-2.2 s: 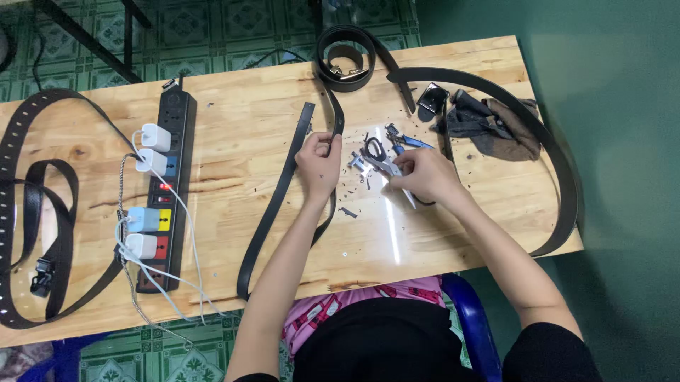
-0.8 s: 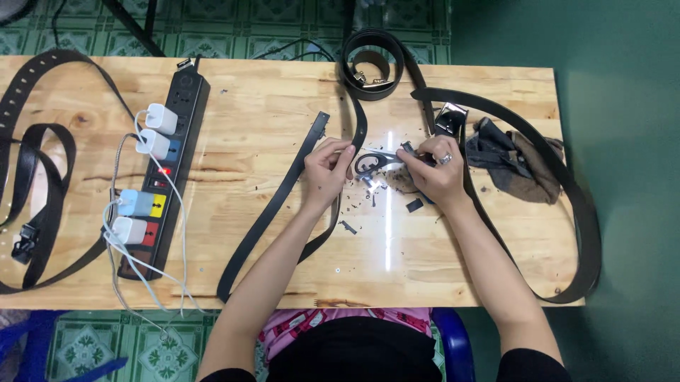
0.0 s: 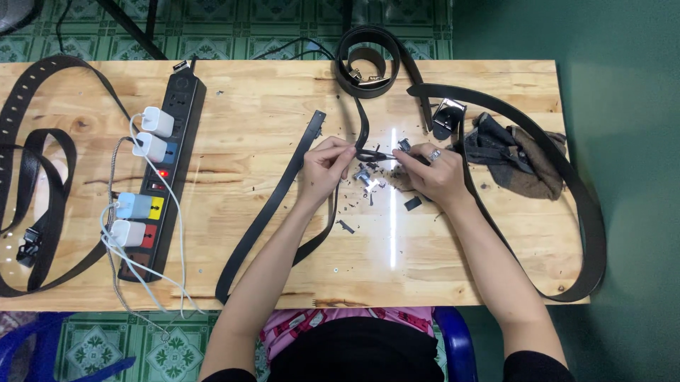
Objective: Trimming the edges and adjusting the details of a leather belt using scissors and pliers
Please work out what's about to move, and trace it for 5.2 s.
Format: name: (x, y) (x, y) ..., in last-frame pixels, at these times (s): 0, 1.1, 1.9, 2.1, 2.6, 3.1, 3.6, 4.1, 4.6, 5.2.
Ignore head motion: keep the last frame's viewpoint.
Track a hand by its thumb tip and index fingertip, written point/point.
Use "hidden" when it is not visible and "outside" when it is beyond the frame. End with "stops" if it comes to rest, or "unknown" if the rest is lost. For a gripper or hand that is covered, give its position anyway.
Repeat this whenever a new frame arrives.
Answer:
black-handled scissors: (385, 156) (386, 167) (386, 165) (386, 165) (387, 163) (386, 166) (391, 162) (386, 170) (387, 171) (399, 152)
left hand: (354, 150)/(357, 144) (349, 152)/(362, 149) (352, 145)/(359, 152) (366, 158)/(364, 150) (354, 148)/(360, 152) (366, 161)/(366, 156) (362, 158)/(362, 156) (359, 152)/(363, 151) (367, 165)/(367, 162) (355, 160)/(353, 141)
right hand: (405, 156)/(396, 155) (398, 162)/(395, 166) (398, 167)/(398, 166) (396, 168)/(397, 166) (401, 156)/(400, 163) (401, 162)/(399, 167) (406, 153)/(404, 162) (397, 170)/(397, 169) (393, 169)/(392, 172) (406, 151)/(405, 153)

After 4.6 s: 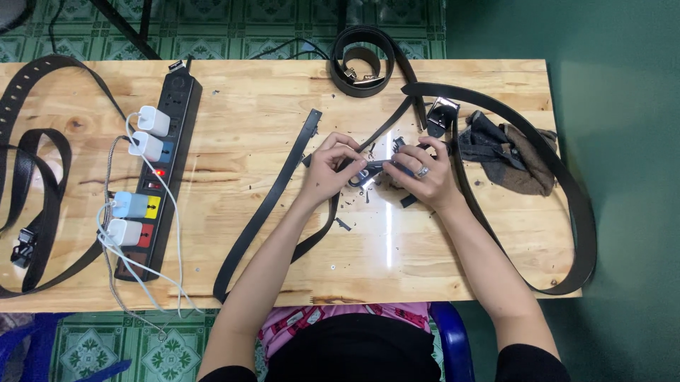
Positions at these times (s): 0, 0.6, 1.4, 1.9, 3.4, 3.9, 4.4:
black-handled scissors: (382, 167) (394, 148) (382, 159) (377, 160) (384, 156) (387, 160) (404, 153)
left hand: (363, 161)/(363, 158) (351, 157)/(348, 138) (344, 146)/(354, 136) (347, 151)/(349, 142) (354, 153)/(357, 147) (355, 154)/(357, 146) (360, 163)/(355, 138)
right hand: (388, 164)/(387, 168) (401, 148)/(400, 149) (394, 158)/(394, 160) (393, 157)/(392, 161) (404, 153)/(401, 155) (400, 153)/(398, 156) (422, 147)/(410, 146)

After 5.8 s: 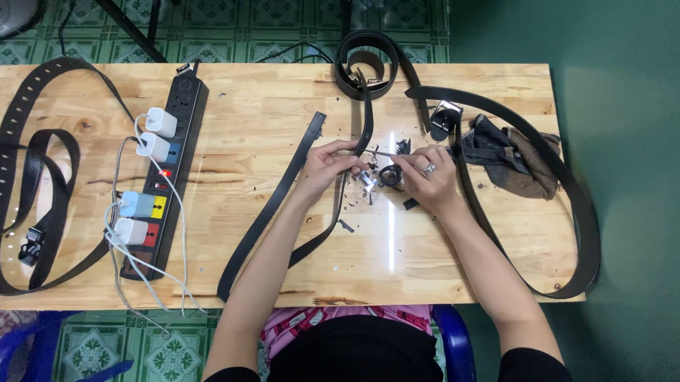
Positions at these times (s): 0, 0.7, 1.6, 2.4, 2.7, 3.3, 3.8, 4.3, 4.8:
left hand: (357, 159)/(362, 141) (355, 156)/(357, 140) (360, 162)/(358, 143) (361, 156)/(360, 147) (359, 152)/(355, 148) (352, 147)/(346, 147) (348, 146)/(343, 147) (344, 144)/(339, 146) (348, 148)/(341, 149)
right hand: (403, 159)/(395, 158) (400, 165)/(395, 165) (397, 170)/(394, 174) (390, 168)/(395, 173) (386, 174)/(390, 177) (387, 172)/(389, 174) (394, 170)/(391, 169) (395, 164)/(395, 167) (403, 167)/(397, 177)

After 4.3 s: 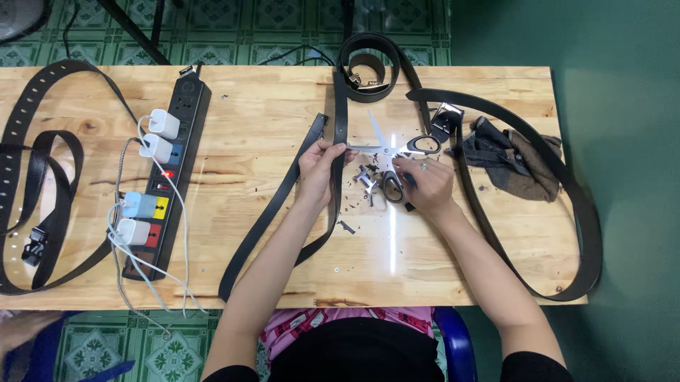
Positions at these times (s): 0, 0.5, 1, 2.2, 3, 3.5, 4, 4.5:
black-handled scissors: (390, 154) (395, 160) (404, 171) (414, 186) (414, 184) (409, 197) stops
black leather belt strap without buckle: (336, 193) (339, 195) (350, 198) stops
left hand: (345, 146)/(340, 147) (349, 150)/(342, 151) (368, 162)/(363, 161) (370, 165)/(367, 153) stops
right hand: (396, 166)/(396, 168) (404, 169)/(398, 179) (401, 165)/(384, 188) (392, 173)/(386, 167) (390, 173)/(382, 173) (394, 175)/(389, 168) (391, 176)/(387, 170) (392, 177)/(383, 168)

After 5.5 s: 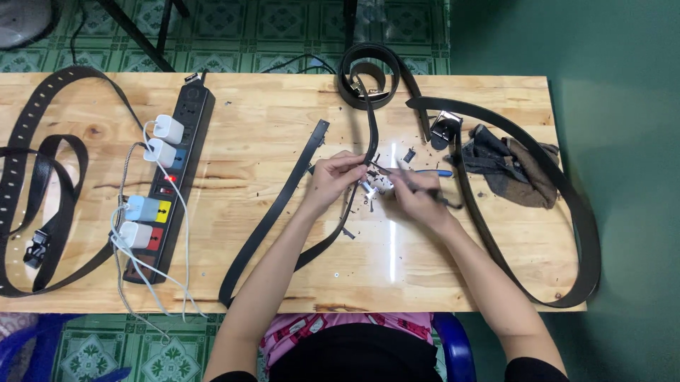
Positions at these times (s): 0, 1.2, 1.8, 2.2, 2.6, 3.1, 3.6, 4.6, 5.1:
black-handled scissors: (414, 188) (402, 202) (404, 202) (411, 188) (410, 178) (410, 192) (411, 186) (408, 200) (408, 199)
right hand: (389, 178)/(384, 179) (390, 182)/(383, 172) (392, 181)/(386, 173) (387, 177)/(380, 172) (388, 176)/(393, 206) (388, 178)/(382, 173) (390, 175)/(390, 197) (390, 179)/(384, 173) (390, 179)/(385, 173)

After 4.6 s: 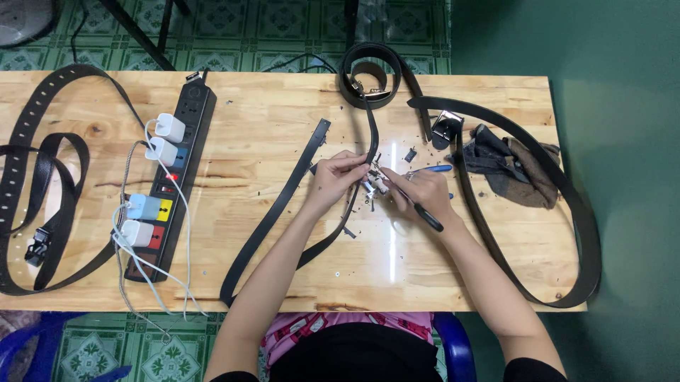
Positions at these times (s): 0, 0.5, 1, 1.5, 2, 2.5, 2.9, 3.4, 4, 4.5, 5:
black-handled scissors: (409, 199) (409, 199) (414, 188) (414, 195) (413, 189) (416, 193) (418, 176) (413, 186) (414, 196) (410, 200) (422, 181)
right hand: (391, 179)/(385, 172) (391, 179)/(386, 172) (384, 174)/(384, 181) (388, 181)/(384, 173) (384, 180)/(377, 174) (391, 181)/(385, 175) (395, 165)/(399, 197) (388, 176)/(385, 168) (392, 176)/(386, 173) (397, 177)/(390, 174) (396, 173)/(391, 166)

